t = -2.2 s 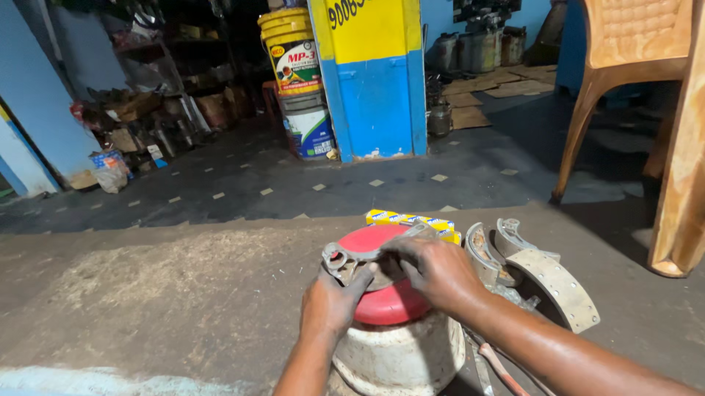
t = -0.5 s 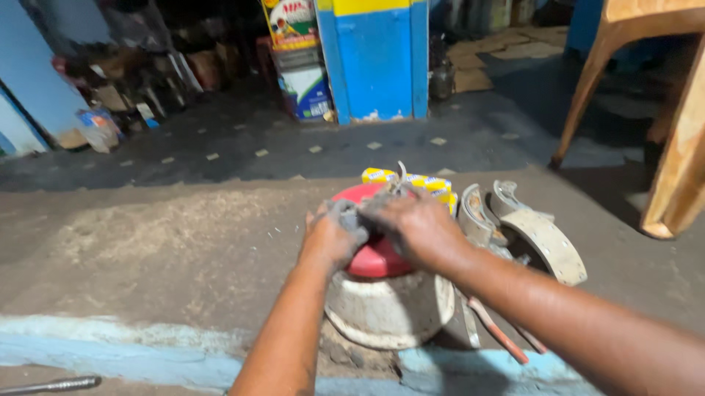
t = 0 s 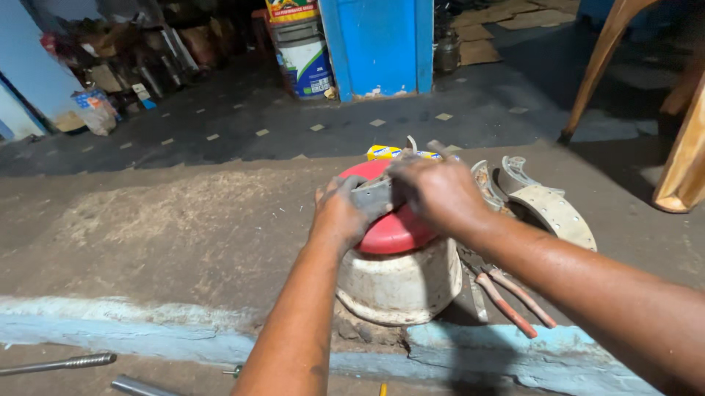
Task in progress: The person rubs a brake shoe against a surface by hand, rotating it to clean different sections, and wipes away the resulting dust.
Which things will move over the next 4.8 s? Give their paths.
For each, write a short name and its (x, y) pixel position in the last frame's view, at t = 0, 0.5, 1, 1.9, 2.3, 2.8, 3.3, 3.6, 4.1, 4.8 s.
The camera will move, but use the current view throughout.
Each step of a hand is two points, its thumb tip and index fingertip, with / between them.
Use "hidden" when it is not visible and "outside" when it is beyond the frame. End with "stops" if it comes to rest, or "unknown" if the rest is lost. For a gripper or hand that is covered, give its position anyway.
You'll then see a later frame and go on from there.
curved grey metal brake shoe: (380, 192) (392, 178) (389, 182) (389, 188) (390, 189) (390, 188) (389, 189) (394, 189) (391, 185) (386, 182)
dark piece of sandpaper: (399, 191) (400, 192) (396, 197) (406, 189) (406, 191) (408, 188) (394, 195) (412, 187) (398, 192) (384, 190)
left hand: (385, 211)/(362, 183) (386, 208)/(366, 163) (382, 209)/(370, 178) (383, 213)/(370, 178) (384, 213)/(373, 180) (382, 213)/(373, 185) (385, 212)/(376, 178) (386, 213)/(373, 174) (379, 209)/(373, 180) (376, 207)/(366, 165)
right hand: (413, 192)/(389, 169) (422, 198)/(392, 174) (416, 201)/(388, 175) (426, 195)/(395, 171) (426, 195)/(394, 174) (430, 193)/(401, 174) (413, 202)/(388, 178) (433, 195)/(404, 169) (411, 196)/(394, 173) (393, 185)/(377, 152)

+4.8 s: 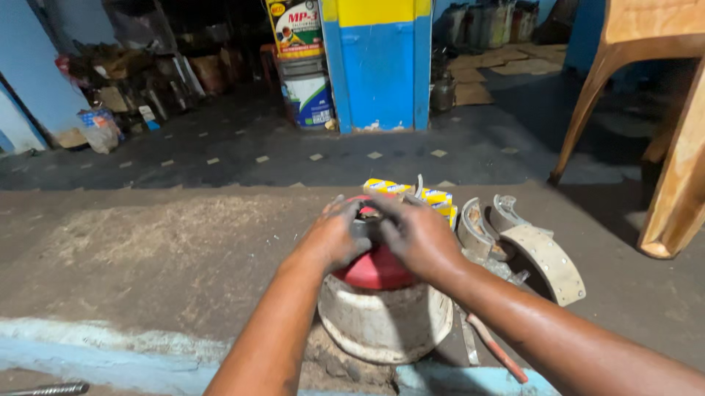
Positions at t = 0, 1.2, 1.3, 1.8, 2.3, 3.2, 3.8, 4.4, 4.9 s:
curved grey metal brake shoe: (378, 220) (375, 228) (381, 229) (381, 228) (381, 229) (386, 235) (386, 227) stops
left hand: (367, 244)/(360, 202) (344, 221)/(349, 206) (363, 225)/(366, 210) (347, 229)/(354, 207) (356, 228)/(359, 213) (367, 237)/(368, 222) (361, 223)/(363, 209) (366, 224)/(363, 216) (367, 226)/(370, 213)
right hand: (385, 224)/(370, 192) (374, 252)/(395, 209) (372, 245)/(394, 214) (383, 258)/(397, 217) (376, 257)/(397, 218) (386, 263)/(393, 222) (386, 255)/(396, 212) stops

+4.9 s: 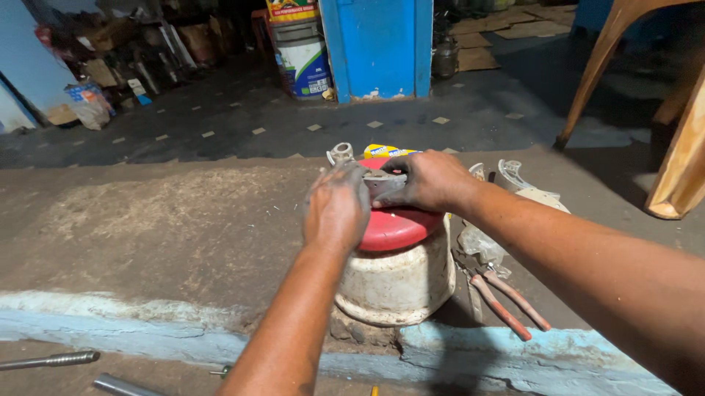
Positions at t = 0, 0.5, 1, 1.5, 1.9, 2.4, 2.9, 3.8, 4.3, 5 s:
curved grey metal brake shoe: (382, 185) (369, 172) (375, 173) (363, 174) (359, 169) (356, 168) (369, 170) (369, 169) (375, 173) (364, 168)
left hand: (359, 182)/(363, 169) (389, 184)/(390, 169) (370, 178)/(369, 177) (387, 180)/(382, 171) (379, 177)/(377, 164) (391, 183)/(389, 165) (402, 183)/(400, 163) (392, 184)/(394, 169) (368, 185)/(370, 180) (402, 189)/(400, 168)
right hand: (378, 208)/(388, 167) (389, 193)/(386, 169) (383, 197)/(381, 174) (383, 196)/(384, 176) (382, 195)/(390, 169) (383, 196)/(380, 184) (391, 191)/(391, 162) (388, 190)/(381, 182) (388, 194)/(383, 185) (391, 191)/(386, 186)

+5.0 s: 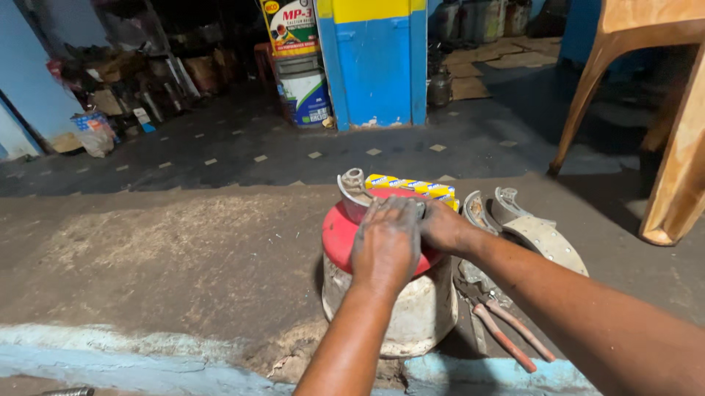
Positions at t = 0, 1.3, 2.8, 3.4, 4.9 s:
curved grey metal brake shoe: (372, 205) (387, 205) (381, 220) (384, 215) (384, 211)
left hand: (410, 226)/(408, 206) (373, 212)/(377, 197) (353, 218)/(358, 198) (358, 218)/(361, 199) (350, 202)/(360, 185)
right hand: (399, 227)/(393, 222) (392, 226)/(391, 210) (381, 241)/(394, 211) (381, 237)/(396, 207) (386, 191)/(390, 213)

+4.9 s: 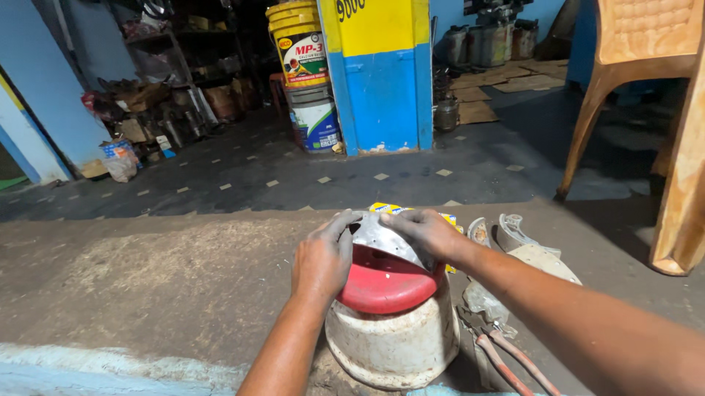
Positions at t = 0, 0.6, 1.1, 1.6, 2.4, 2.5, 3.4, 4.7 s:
curved grey metal brake shoe: (381, 236) (384, 228) (381, 228) (381, 237) (365, 236) (366, 236) (369, 224) (365, 226)
dark piece of sandpaper: (351, 228) hidden hidden (403, 238) (402, 240) (397, 236) hidden hidden
left hand: (347, 229)/(357, 212) (358, 234)/(366, 215) (356, 237)/(362, 219) (373, 218)/(366, 220) (387, 255)/(354, 224) (389, 251)/(355, 214) (397, 239)/(365, 209) (379, 238)/(343, 218)
right hand: (383, 217)/(388, 238) (391, 257)/(400, 212) (387, 258)/(386, 212) (387, 212)/(381, 207) (392, 240)/(402, 211) (384, 225)/(394, 218) (405, 240)/(389, 213) (414, 247)/(394, 221)

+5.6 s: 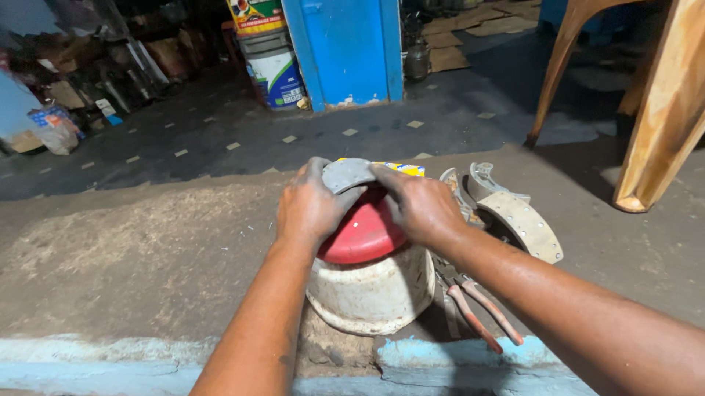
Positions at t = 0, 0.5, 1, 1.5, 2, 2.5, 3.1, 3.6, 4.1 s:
right hand: (390, 198)/(371, 163) (395, 198)/(380, 169) (388, 189)/(369, 160) (391, 194)/(375, 165) (404, 197)/(398, 182) (411, 207)/(395, 177) (390, 198)/(365, 158) (377, 179)/(364, 160) (391, 191)/(357, 163)

